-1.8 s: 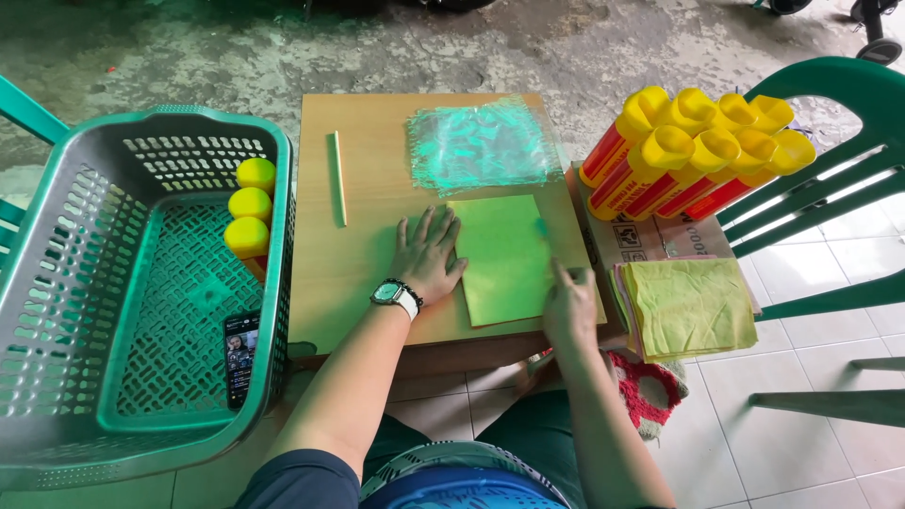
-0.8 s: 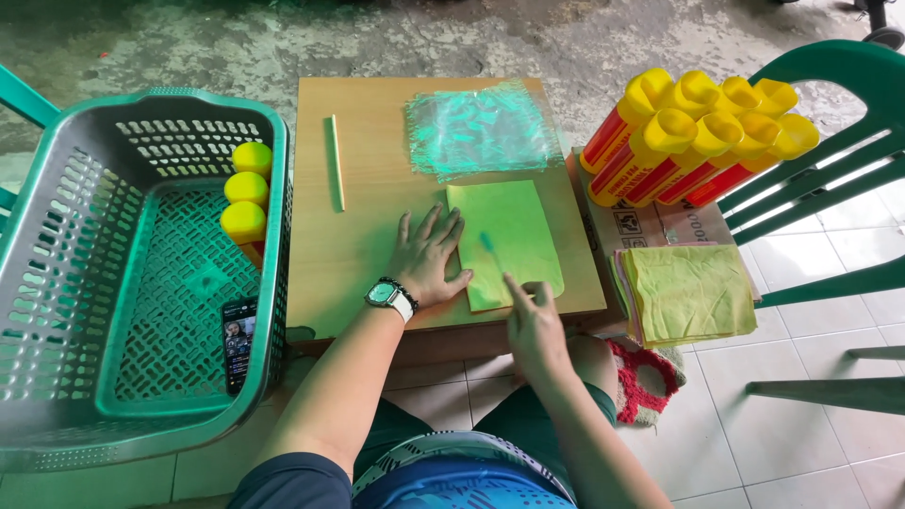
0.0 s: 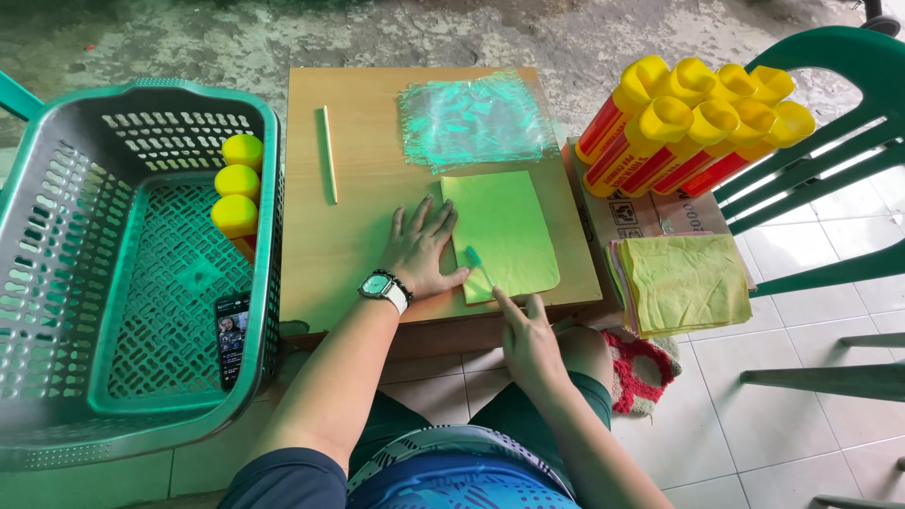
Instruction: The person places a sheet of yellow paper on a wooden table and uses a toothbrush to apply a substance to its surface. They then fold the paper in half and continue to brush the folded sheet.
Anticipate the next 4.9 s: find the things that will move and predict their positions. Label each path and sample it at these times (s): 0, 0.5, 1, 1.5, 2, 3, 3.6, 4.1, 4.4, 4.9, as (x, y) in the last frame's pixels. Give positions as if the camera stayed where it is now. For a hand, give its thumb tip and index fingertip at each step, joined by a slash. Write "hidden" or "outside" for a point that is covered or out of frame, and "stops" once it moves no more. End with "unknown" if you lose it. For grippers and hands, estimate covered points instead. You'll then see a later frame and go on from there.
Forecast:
teal toothbrush: (495, 290) (546, 287) (567, 301) (512, 320) (546, 304) (530, 277) (504, 263) (503, 251) (553, 243) (505, 234)
left hand: (467, 274)/(454, 215) (471, 286)/(454, 215) (474, 288)/(454, 215) (473, 287)/(454, 213) (474, 286)/(454, 215) (468, 274)/(451, 213) (468, 274)/(450, 212) (463, 254)/(450, 207) stops
right hand: (509, 325)/(496, 293) (549, 328)/(542, 288) (576, 340)/(570, 303) (531, 355)/(519, 321) (555, 340)/(547, 305) (540, 313)/(531, 280) (518, 298)/(506, 267) (515, 284)/(504, 253) (560, 278)/(551, 248) (521, 265)/(507, 237)

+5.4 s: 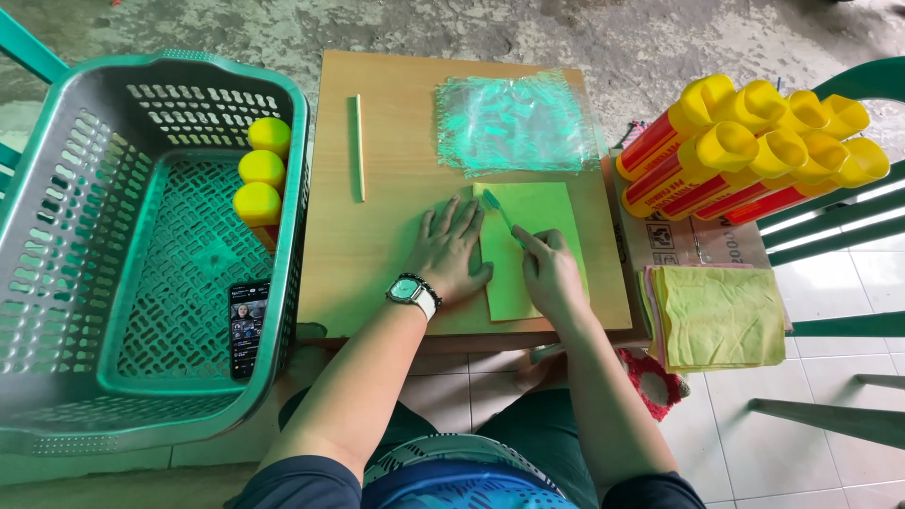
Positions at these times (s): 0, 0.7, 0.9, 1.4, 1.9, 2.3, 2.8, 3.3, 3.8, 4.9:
teal toothbrush: (513, 229) (579, 220) (540, 227) (558, 234) (580, 246) (544, 259) (524, 272) (536, 282) (597, 285) (561, 304)
left hand: (491, 268)/(481, 212) (489, 269)/(481, 212) (490, 268)/(482, 213) (491, 269)/(482, 212) (490, 268)/(481, 212) (490, 268)/(481, 211) (491, 269)/(482, 211) (490, 269)/(482, 212) (492, 271)/(482, 213) (506, 288)/(481, 212)
right hand: (531, 256)/(515, 230) (581, 254)/(575, 224) (550, 260)/(541, 230) (567, 270)/(560, 237) (583, 286)/(577, 253) (555, 299)/(546, 266) (541, 308)/(526, 277) (546, 321)/(538, 285) (597, 322)/(598, 287) (571, 346)/(558, 309)

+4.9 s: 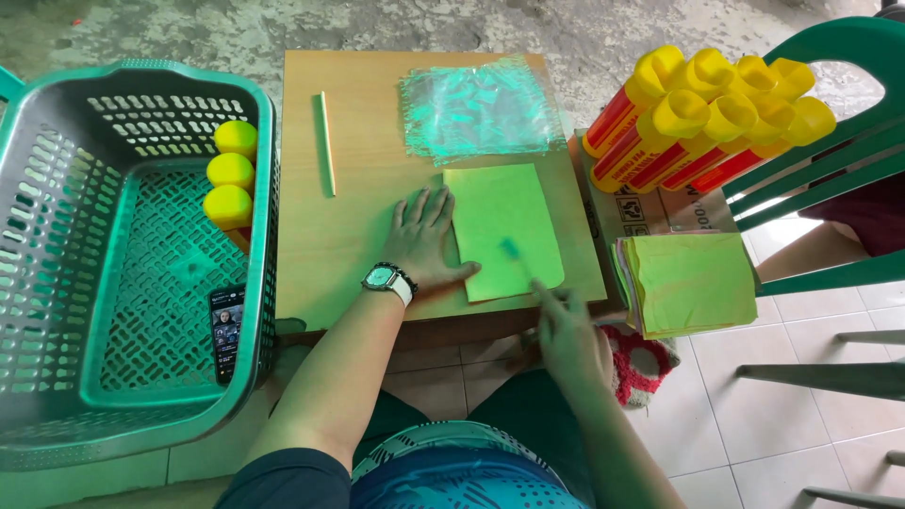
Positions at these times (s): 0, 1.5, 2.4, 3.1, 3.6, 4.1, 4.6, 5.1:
teal toothbrush: (534, 281) (541, 247) (523, 298) (490, 215) (494, 222) (505, 234) (561, 224) (580, 250)
left hand: (480, 270)/(451, 198) (476, 252)/(442, 184) (452, 218)/(444, 173) (462, 238)/(448, 177) stops
right hand: (547, 321)/(532, 287) (547, 265)/(545, 245) (537, 302)/(530, 298) (512, 239)/(494, 219) (513, 254)/(497, 227) (519, 269)/(505, 237) (570, 266)/(559, 230) (586, 287)/(580, 254)

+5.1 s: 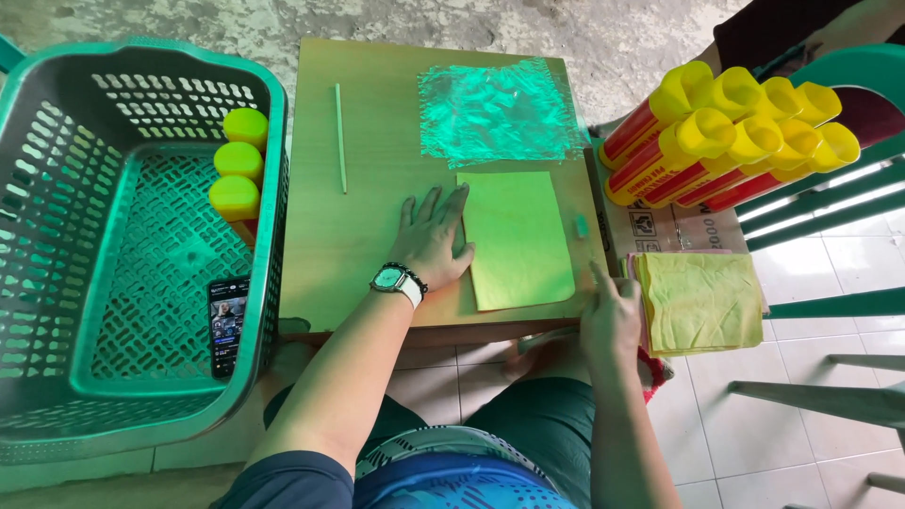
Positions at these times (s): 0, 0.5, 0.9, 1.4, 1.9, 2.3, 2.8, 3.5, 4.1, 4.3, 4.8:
teal toothbrush: (593, 264) (546, 270) (516, 285) (590, 285) (574, 308) (525, 328) (559, 307) (519, 281) (557, 207) (529, 212) (583, 219)
left hand: (469, 247)/(466, 189) (471, 250)/(472, 205) (471, 249)/(472, 205) (472, 250)/(471, 205) (494, 278)/(471, 205) (494, 296)/(473, 201) (494, 300)/(471, 205) (488, 256)/(470, 204) stops
right hand: (596, 302)/(592, 269) (559, 312)/(550, 276) (533, 324)/(523, 293) (595, 324)/(592, 290) (585, 350)/(577, 316) (543, 367)/(530, 334) (567, 349)/(561, 311) (537, 311)/(523, 286) (569, 231)/(561, 207) (547, 232)/(531, 213) (591, 253)/(587, 228)

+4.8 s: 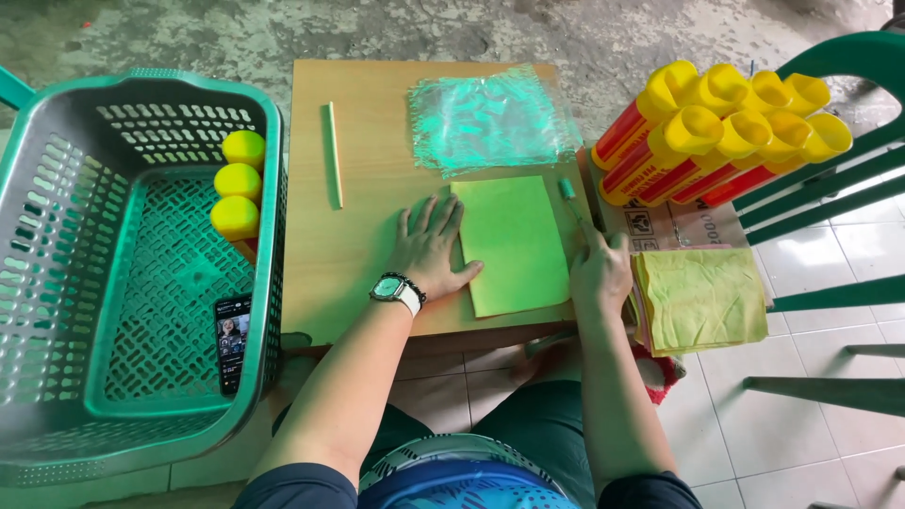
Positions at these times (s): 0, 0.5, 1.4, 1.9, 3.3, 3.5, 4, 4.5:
clear plastic sheet: hidden hidden (493, 117) (486, 120) (406, 235) (394, 249) (387, 255) (383, 257)
left hand: (480, 266)/(461, 207) (476, 261)/(476, 220) (459, 167)/(444, 143) (461, 164)/(457, 149) (427, 287)/(403, 248) (423, 300)/(392, 264) (466, 283)/(455, 258) (479, 265)/(462, 246)
right hand: (590, 255)/(584, 230) (565, 289)/(572, 272) (518, 285)/(520, 251) (507, 287)/(518, 244) (508, 291)/(521, 247) (507, 291)/(521, 247) (517, 277)/(538, 245) (537, 251)/(545, 229)

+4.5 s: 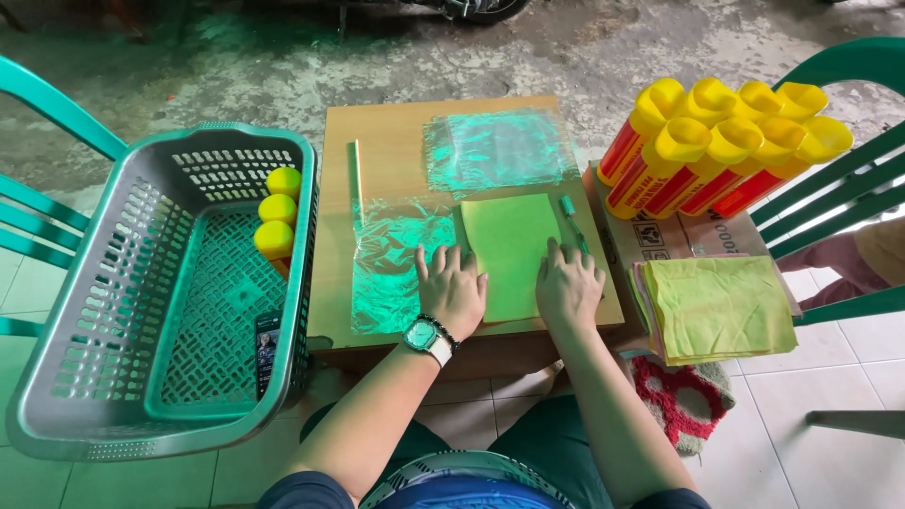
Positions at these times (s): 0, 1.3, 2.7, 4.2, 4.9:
yellow paper sheet: (515, 256) (440, 242) (467, 272) (476, 265) (475, 273)
clear plastic sheet: (402, 269) (402, 269) (402, 269) (474, 267) (476, 274)
left hand: (486, 275)/(472, 259) (390, 266)/(393, 215) (403, 251)/(415, 228) (398, 223)/(394, 217) (407, 241)/(415, 223)
right hand: (545, 263)/(552, 243) (493, 245)/(483, 213) (492, 276)/(488, 249) (466, 333)/(477, 285) (525, 287)/(537, 267)

